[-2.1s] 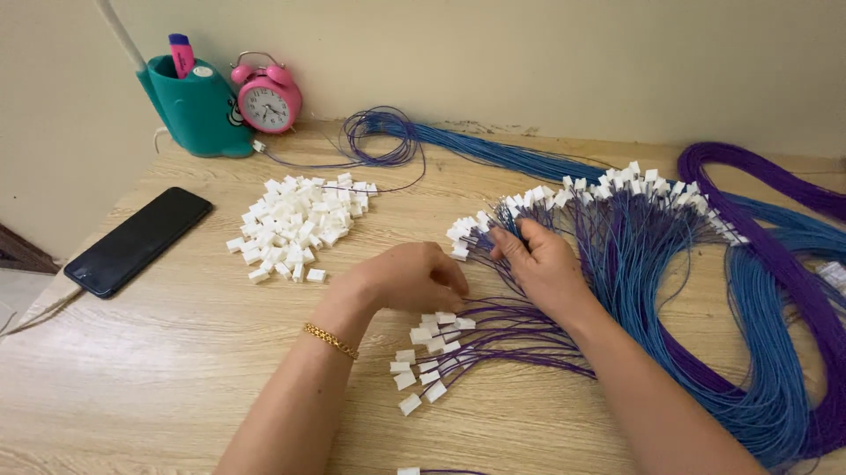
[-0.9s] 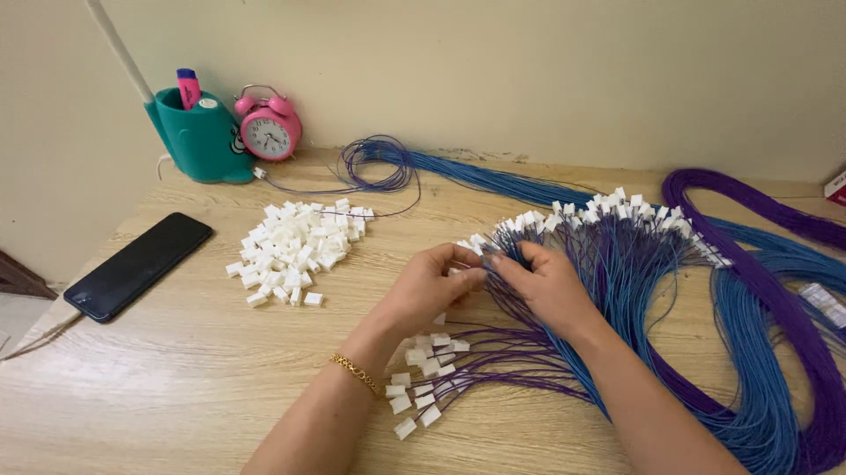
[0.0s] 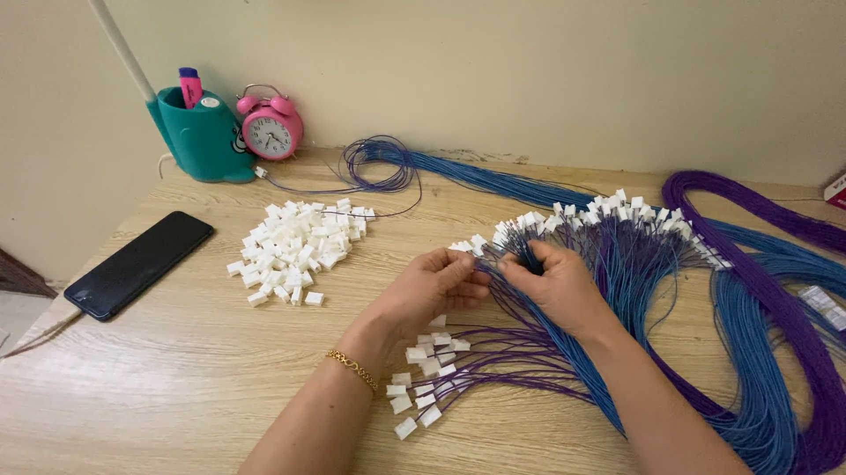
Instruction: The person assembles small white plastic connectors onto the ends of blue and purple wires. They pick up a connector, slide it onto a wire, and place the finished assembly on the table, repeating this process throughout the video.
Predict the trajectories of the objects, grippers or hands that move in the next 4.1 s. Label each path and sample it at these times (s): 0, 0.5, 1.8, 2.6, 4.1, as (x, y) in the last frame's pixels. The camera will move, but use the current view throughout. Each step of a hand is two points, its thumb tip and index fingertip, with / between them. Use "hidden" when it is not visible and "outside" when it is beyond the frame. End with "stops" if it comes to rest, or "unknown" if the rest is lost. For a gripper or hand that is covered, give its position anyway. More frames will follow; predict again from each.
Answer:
left hand: (472, 260)/(471, 264) (468, 253)/(469, 256) (474, 266)/(477, 253) (475, 265)/(478, 251) (441, 324)/(443, 311)
right hand: (505, 262)/(509, 268) (501, 273)/(507, 277) (500, 270)/(520, 284) (497, 264)/(504, 279) (498, 264)/(501, 264)

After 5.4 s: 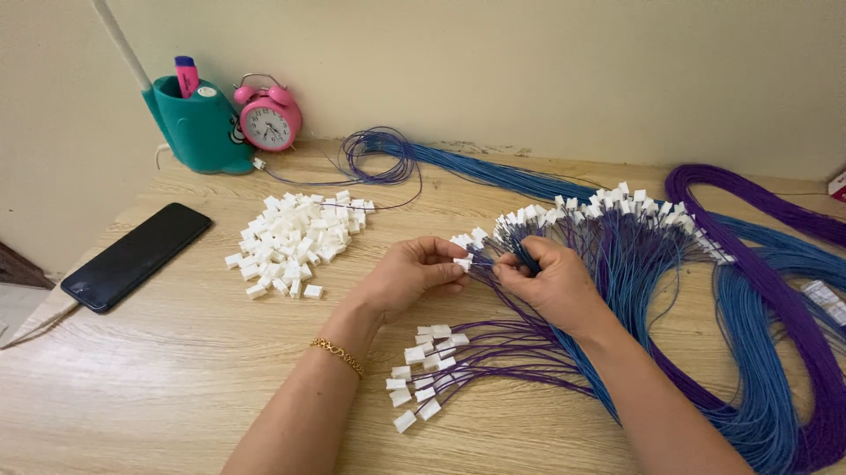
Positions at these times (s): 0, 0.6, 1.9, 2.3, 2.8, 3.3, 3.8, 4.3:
bunch of blue wires: (524, 255) (526, 253) (522, 254) (522, 254) (515, 256) (517, 239) (501, 251) (518, 247)
white connector with purple wire: (463, 263) (462, 263) (463, 262) (466, 264) (466, 266) (456, 244) hidden hidden
left hand: (463, 273)/(464, 256) (461, 274)/(463, 259) (464, 268)/(465, 256) (469, 268)/(468, 258) (470, 270)/(469, 259) (469, 252)/(466, 234) (480, 246)/(477, 242) (466, 273)/(466, 266)
right hand: (498, 272)/(508, 273) (500, 272)/(506, 266) (496, 267)/(504, 265) (493, 268)/(499, 265) (488, 268)/(495, 270) (509, 244)/(521, 271) (496, 263)/(490, 265) (496, 253)/(498, 254)

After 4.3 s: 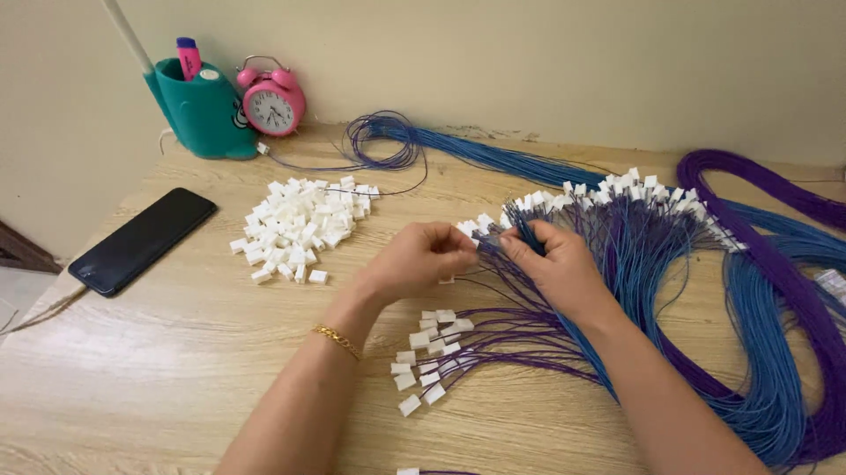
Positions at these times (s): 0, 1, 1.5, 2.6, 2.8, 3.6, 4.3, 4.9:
bunch of blue wires: (525, 234) (520, 244) (520, 245) (516, 244) (518, 244) (509, 240) (504, 240) (512, 240)
white connector with purple wire: (447, 278) (465, 254) (467, 253) (474, 253) (475, 253) (473, 247) hidden hidden
white connector with purple wire: hidden (429, 305) (429, 305) (429, 305) (429, 305) (429, 305) (429, 305) (447, 278)
left hand: (471, 260)/(471, 253) (465, 269)/(472, 253) (466, 255)/(473, 244) (471, 254)/(476, 245) (472, 254)/(477, 245) (469, 249)/(473, 241) (487, 244)/(484, 240) (438, 316)/(435, 296)
right hand: (502, 240)/(504, 241) (493, 250)/(494, 251) (499, 260)/(505, 261) (493, 261)/(508, 264) (496, 260)/(507, 262) (502, 248)/(500, 243) (495, 252)/(493, 248) (496, 249)/(497, 249)

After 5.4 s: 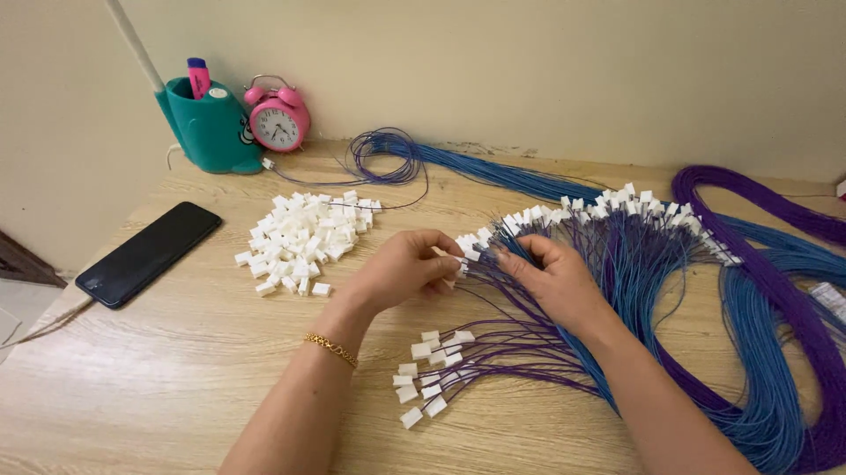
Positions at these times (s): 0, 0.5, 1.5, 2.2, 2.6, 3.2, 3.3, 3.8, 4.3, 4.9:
bunch of blue wires: (516, 248) (522, 251) (516, 251) (509, 252) (519, 247) (494, 276) (491, 278) (494, 274) (505, 268) (526, 257)
white connector with purple wire: (461, 267) (468, 249) (475, 257) (480, 260) (482, 257) hidden hidden hidden hidden hidden
left hand: (458, 264)/(461, 257) (462, 250)/(466, 239) (471, 257)/(474, 248) (478, 260)/(478, 250) (478, 258)/(480, 249) (438, 334)/(438, 315) (440, 345)/(434, 330) (453, 333)/(446, 321) (478, 270)/(474, 283) (461, 268)/(465, 258)
right hand: (505, 255)/(507, 259) (504, 258)/(507, 259) (496, 260)/(503, 257) (492, 262)/(500, 260) (506, 249)/(510, 258) (495, 286)/(490, 294) (489, 289)/(485, 296) (494, 286)/(494, 295) (495, 281)/(502, 299) (502, 262)/(506, 275)

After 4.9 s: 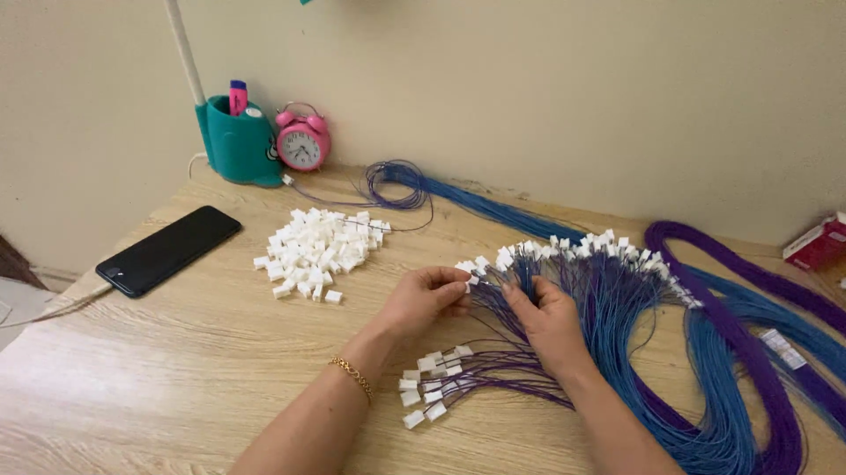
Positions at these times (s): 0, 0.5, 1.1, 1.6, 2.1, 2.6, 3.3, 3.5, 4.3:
bunch of blue wires: (524, 280) (522, 283) (516, 290) (515, 294) (507, 295) (509, 293) (510, 295) (506, 285) (504, 289)
left hand: (463, 288)/(466, 280) (468, 280)/(469, 272) (469, 289)/(469, 269) (473, 292)/(473, 272) (474, 296)/(473, 274) (475, 293)/(472, 272) (482, 294)/(479, 279) (476, 293)/(473, 279) (484, 287)/(483, 288)
right hand: (502, 283)/(505, 295) (504, 289)/(510, 293) (499, 293)/(503, 293) (501, 297)/(504, 296) (491, 300)/(494, 299) (495, 295)/(496, 301) (493, 298)/(492, 299) (499, 296)/(496, 299) (490, 295)/(488, 295)

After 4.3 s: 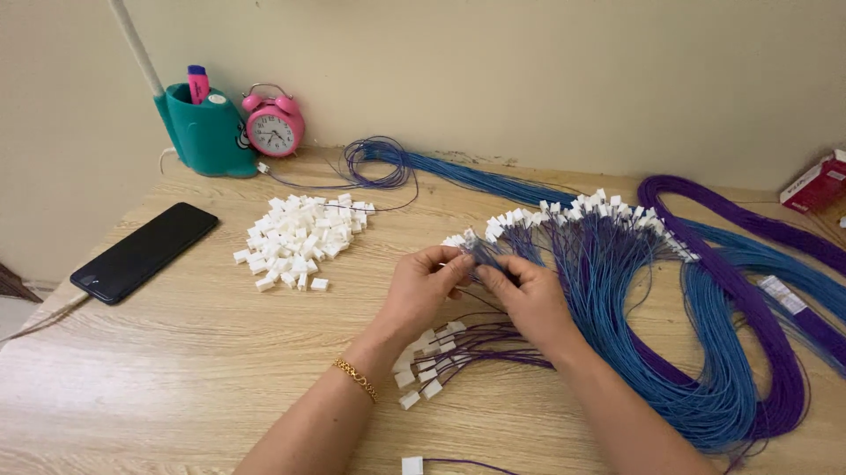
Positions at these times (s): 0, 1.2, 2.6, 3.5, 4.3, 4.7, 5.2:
bunch of blue wires: (490, 260) (508, 257) (502, 268) (500, 267) (497, 267) (500, 265) (502, 255)
left hand: (471, 259)/(471, 260) (437, 343)/(431, 328) (453, 281)/(453, 251) (450, 280)/(451, 252) (455, 289)/(455, 260) (463, 285)/(462, 255) (463, 278)/(459, 254)
right hand: (476, 267)/(474, 267) (490, 261)/(491, 265) (483, 274)/(486, 273) (480, 282)/(487, 278) (480, 276)/(486, 277) (482, 277)/(489, 276) (492, 261)/(491, 265)

